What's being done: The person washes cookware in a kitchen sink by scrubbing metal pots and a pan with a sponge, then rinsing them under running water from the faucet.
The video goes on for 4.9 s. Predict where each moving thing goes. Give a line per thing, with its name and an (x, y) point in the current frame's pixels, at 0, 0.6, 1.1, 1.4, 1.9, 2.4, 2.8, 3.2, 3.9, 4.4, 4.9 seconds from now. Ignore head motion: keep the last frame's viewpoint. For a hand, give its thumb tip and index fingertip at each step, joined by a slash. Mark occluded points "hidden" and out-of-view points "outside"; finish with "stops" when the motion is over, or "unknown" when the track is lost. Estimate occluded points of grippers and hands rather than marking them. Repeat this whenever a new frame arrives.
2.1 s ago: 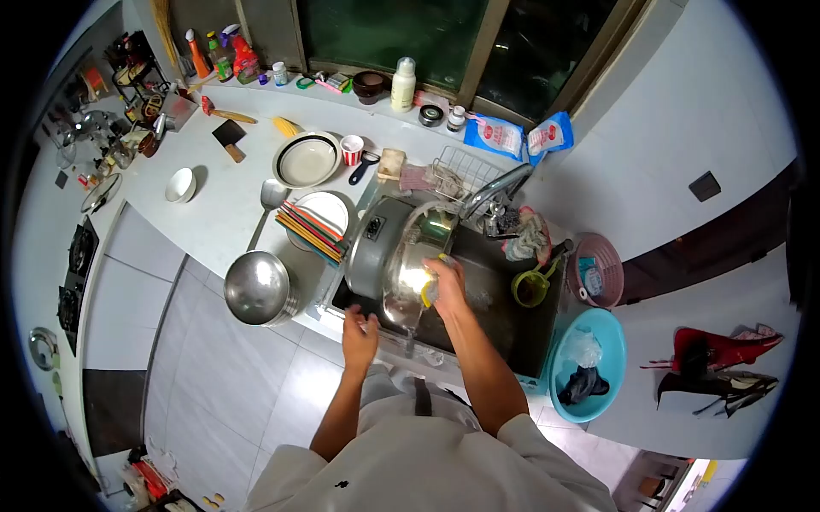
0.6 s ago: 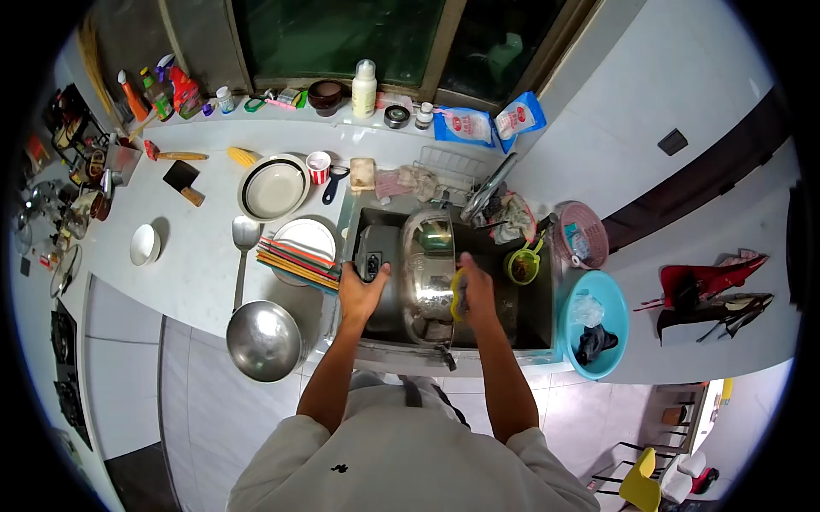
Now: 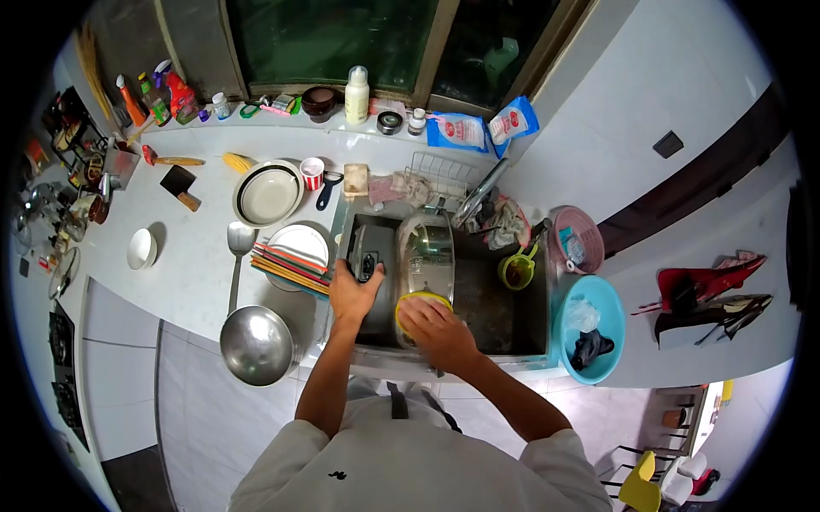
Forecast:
steel pot with grey base and handles: (410, 280) (411, 272) (414, 274) (415, 278) (415, 282) (416, 284) (429, 288) (458, 308) (466, 310) (449, 297) (450, 299)
yellow-edged scrubbing sponge: (420, 306) (414, 299) (420, 289) (434, 252) (431, 324) (455, 252) (457, 249) (481, 289) (525, 284) (470, 294) (470, 292)
left hand: (379, 267)/(349, 266) (383, 268)/(352, 265) (383, 268)/(353, 265) (386, 270)/(356, 268) (382, 273)/(355, 274) (392, 289)/(361, 285) (415, 318)/(394, 314) (435, 285)/(421, 265) (473, 285)/(448, 287) (482, 267)/(459, 272) (482, 280)/(468, 286)
right hand: (420, 327)/(407, 305) (406, 325)/(398, 302) (410, 319)/(403, 294) (418, 280)/(422, 252) (419, 343)/(417, 319) (454, 255)/(472, 248) (452, 246)/(465, 256) (465, 289)/(483, 289) (525, 280)/(522, 279) (453, 309)/(471, 288) (487, 264)/(490, 269)

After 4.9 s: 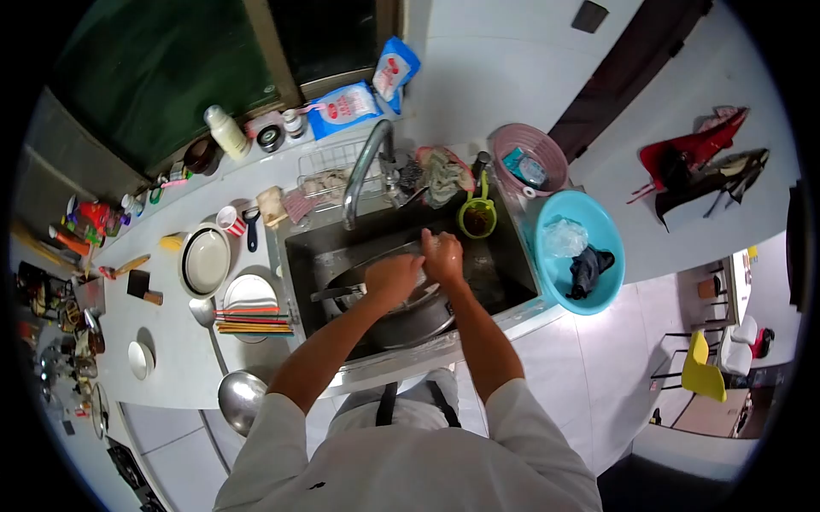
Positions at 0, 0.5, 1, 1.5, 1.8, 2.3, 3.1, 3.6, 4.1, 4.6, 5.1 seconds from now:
steel pot with grey base and handles: (395, 294) (398, 287) (398, 284) (404, 287) (405, 289) (387, 305) (366, 287) (371, 276) (381, 273) (378, 280) (373, 274)
yellow-edged scrubbing sponge: (407, 283) (407, 280) (407, 278) (441, 265) (386, 302) (389, 287) (394, 264) (373, 256) (389, 247) (406, 234) (403, 239)
left hand: (419, 261)/(409, 271) (365, 299)/(346, 289) (393, 300)/(366, 289) (393, 302)/(365, 294) (384, 301)/(358, 295) (415, 286)/(385, 288) (347, 284)/(335, 285) (344, 253)/(347, 272) (372, 243)/(379, 257) (361, 275)/(365, 278) (357, 280)/(359, 279)
right hand: (422, 239)/(431, 240) (444, 228)/(448, 242) (393, 290)/(419, 268) (428, 275)/(451, 254) (367, 325)/(378, 295) (407, 288)/(427, 266) (378, 278)/(406, 250) (370, 271)/(378, 245) (373, 265)/(391, 237) (400, 240)/(419, 221) (393, 248)/(414, 229)

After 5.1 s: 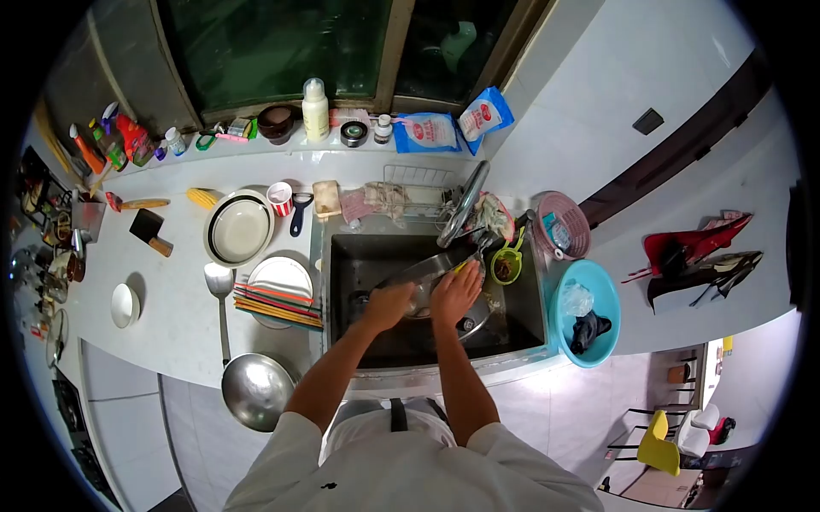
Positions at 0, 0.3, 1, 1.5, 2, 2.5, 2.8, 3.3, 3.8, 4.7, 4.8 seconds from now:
steel pot with grey base and handles: (427, 292) (425, 292) (434, 295) (437, 303) (459, 305) (463, 301) (462, 302) (466, 304) (458, 294) stops
yellow-edged scrubbing sponge: (461, 268) (460, 270) hidden hidden (450, 328) (455, 322) (456, 324) (457, 326) (458, 328) (433, 267) (420, 258)
left hand: (413, 293)/(409, 293) (396, 303)/(389, 306) (442, 322)/(429, 324) (418, 340)/(409, 323) (447, 313)/(432, 316) (460, 311)/(439, 316) (484, 310)/(465, 316) (490, 307)/(477, 302) (460, 308)/(446, 307) (418, 331)/(408, 312) (419, 328)/(407, 308)
right hand: (451, 273)/(473, 261) (445, 273)/(473, 265) (462, 305)/(495, 296) (481, 308)/(484, 297) (436, 334)/(469, 328) (464, 309)/(480, 321) (499, 318)/(495, 321) (420, 345)/(424, 321) (441, 348)/(434, 340) (428, 255)/(423, 241) (424, 247)/(416, 241)

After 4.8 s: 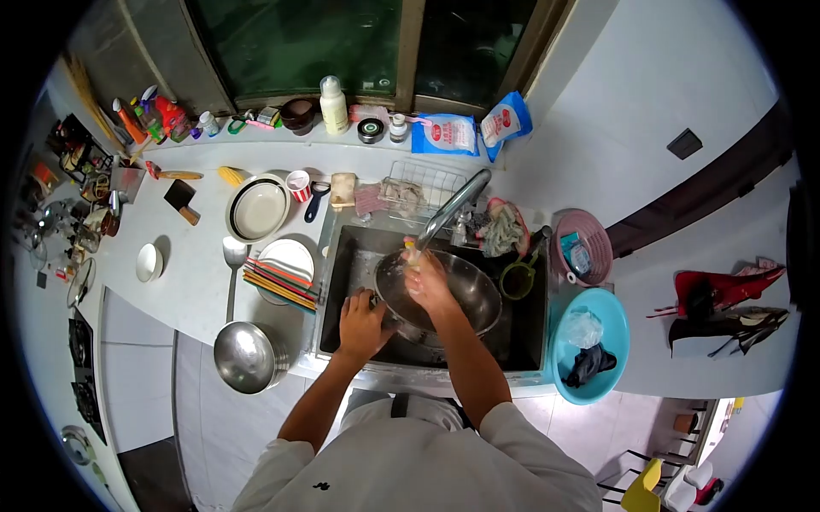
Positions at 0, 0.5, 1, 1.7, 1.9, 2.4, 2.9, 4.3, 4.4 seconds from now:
steel pot with grey base and handles: (438, 297) (436, 296) (434, 298) (430, 295) (433, 294) (437, 298) (440, 297) (393, 329) (384, 324)
yellow-edged scrubbing sponge: (415, 260) (413, 255) (410, 250) (416, 228) (415, 207) stops
left hand: (396, 328)/(387, 307) (394, 328)/(385, 304) (394, 327)/(384, 307) (396, 312)/(377, 295) (381, 308)/(364, 305) (385, 311)/(381, 308) (409, 319)/(411, 318) (325, 393)/(313, 376) (323, 396)/(312, 379)
right hand: (415, 251)/(409, 243) (416, 234)/(414, 245) (417, 225)/(414, 241) (438, 232)/(431, 230) (468, 262)/(468, 258) (495, 265)/(499, 266) (491, 279)/(493, 285) (459, 333)/(462, 325) (455, 332)/(458, 322)

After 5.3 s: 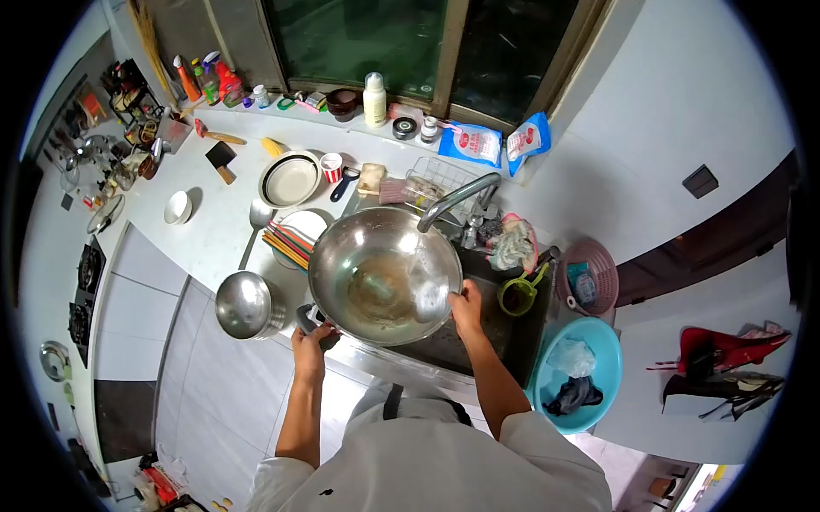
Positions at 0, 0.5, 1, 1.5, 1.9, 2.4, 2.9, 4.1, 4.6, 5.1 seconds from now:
steel pot with grey base and handles: (384, 276) (393, 289) (383, 277) (398, 278) (384, 283) (387, 273) (388, 285) (360, 283) (393, 273) (397, 284)
left hand: (328, 332)/(324, 320) (334, 351)/(326, 342) (326, 340)/(319, 329) (327, 328)/(322, 320) (319, 339)/(313, 329) (322, 319)/(317, 316) (342, 346)/(335, 324) (420, 354)/(412, 341) (369, 337)/(354, 313) (349, 339)/(345, 332)
right hand: (451, 295)/(453, 290) (452, 312)/(456, 307) (449, 293)/(453, 290) (458, 311)/(461, 310) (447, 305)/(450, 305) (451, 300)/(453, 298) (440, 328)/(449, 316) (385, 342)/(376, 330) (434, 324)/(444, 310) (454, 313)/(460, 301)

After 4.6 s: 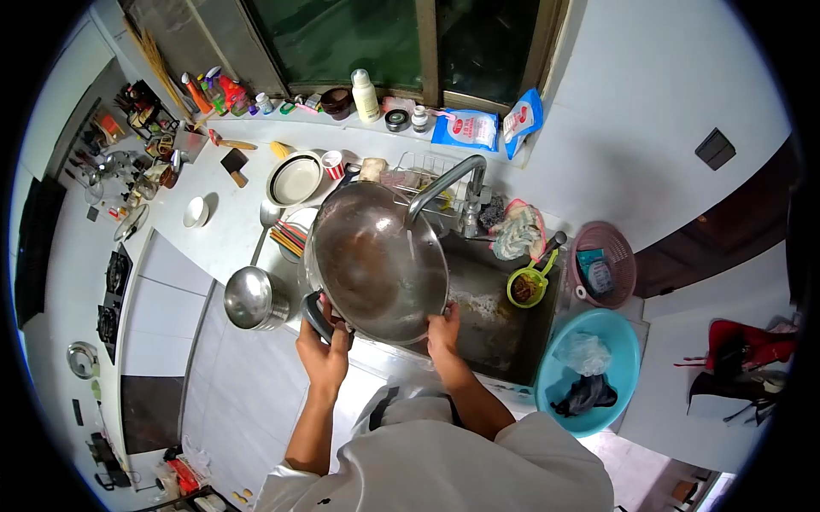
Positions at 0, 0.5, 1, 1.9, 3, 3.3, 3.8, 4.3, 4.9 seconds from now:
steel pot with grey base and handles: (377, 262) (382, 274) (382, 283) (359, 295) (397, 271) (378, 269) (389, 267) (376, 275) (385, 263)
left hand: (337, 324)/(325, 300) (329, 327)/(328, 320) (309, 341)/(306, 335) (270, 323)/(274, 317) (317, 287)/(313, 285) (300, 294)/(299, 287) (308, 291)/(302, 287) (305, 321)/(298, 317) (304, 289)/(303, 285)
right hand: (429, 316)/(440, 301) (445, 303)/(453, 291) (454, 278)/(458, 271) (433, 309)/(438, 301) (464, 297)/(469, 295) (453, 279)/(457, 277) (458, 292)/(462, 290) (452, 273)/(455, 270) (461, 265)/(466, 263)

